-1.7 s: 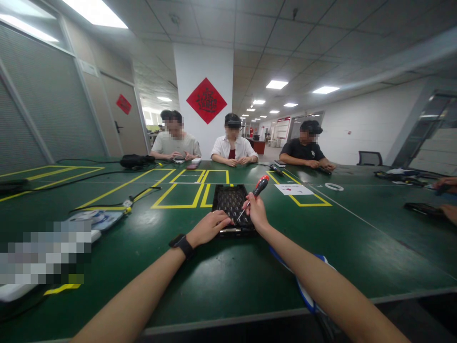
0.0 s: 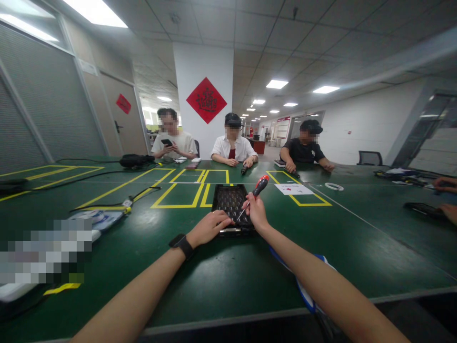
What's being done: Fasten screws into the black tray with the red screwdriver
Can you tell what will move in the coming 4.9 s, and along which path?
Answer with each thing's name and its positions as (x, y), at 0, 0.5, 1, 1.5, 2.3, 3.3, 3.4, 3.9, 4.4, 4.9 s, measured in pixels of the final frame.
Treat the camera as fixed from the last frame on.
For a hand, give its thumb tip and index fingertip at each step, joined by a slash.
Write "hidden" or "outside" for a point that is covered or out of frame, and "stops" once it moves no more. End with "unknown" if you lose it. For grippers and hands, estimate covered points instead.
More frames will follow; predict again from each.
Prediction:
red and black screwdriver: (258, 191) (259, 192) (259, 188) (252, 185) (254, 189) (252, 186) stops
left hand: (230, 221)/(235, 224) (230, 219)/(235, 221) (244, 218)/(240, 217) (243, 217)/(239, 217) (240, 216)/(240, 217) (240, 217)/(238, 218) (239, 216)/(238, 218) (239, 217)/(236, 217) (241, 217)/(239, 216) (242, 220)/(238, 220)

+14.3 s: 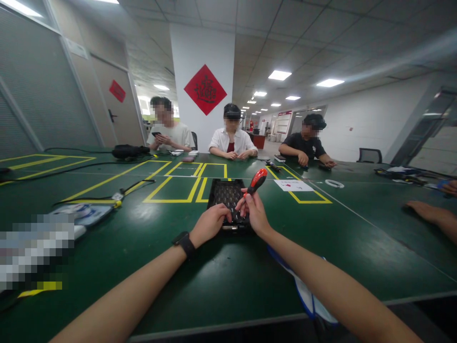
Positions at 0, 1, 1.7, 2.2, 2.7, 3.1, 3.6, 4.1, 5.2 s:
left hand: (223, 216)/(231, 222) (223, 217)/(232, 221) (226, 218)/(232, 220) (224, 217)/(231, 219) (224, 217)/(231, 222) (228, 216)/(232, 218) (233, 217)/(235, 219) stops

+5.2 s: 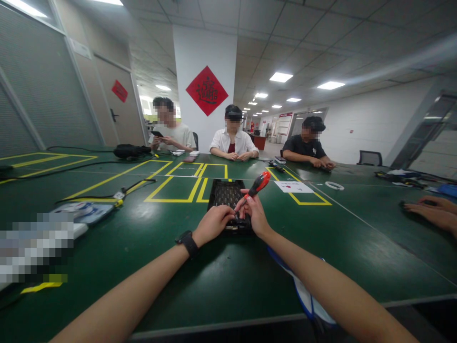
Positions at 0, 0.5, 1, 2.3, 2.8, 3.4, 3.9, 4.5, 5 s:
red and black screwdriver: (256, 189) (253, 201) (253, 196) stops
left hand: (233, 216)/(236, 218) (217, 203)/(221, 200) (214, 205)/(218, 200) (226, 213)/(224, 205) (227, 212)/(226, 205) (228, 213)/(226, 207) (228, 213)/(226, 207) (228, 213)/(227, 209) (227, 214)/(227, 212)
right hand: (250, 198)/(243, 192) (245, 200)/(246, 194) (246, 199)/(246, 193) (260, 193)/(260, 196) (261, 193)/(261, 196) (260, 193)/(260, 193) (261, 193)/(261, 193) (260, 192)/(260, 192) (250, 198)/(249, 195)

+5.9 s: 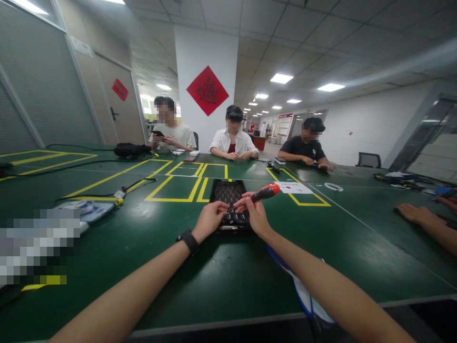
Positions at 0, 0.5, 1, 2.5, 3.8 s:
left hand: (227, 212)/(229, 208) (229, 210)/(229, 208) (228, 210)/(229, 208) (232, 207)/(235, 221) (233, 209)/(235, 224)
right hand: (249, 199)/(245, 197) (255, 196)/(251, 196) (257, 194)/(251, 196) stops

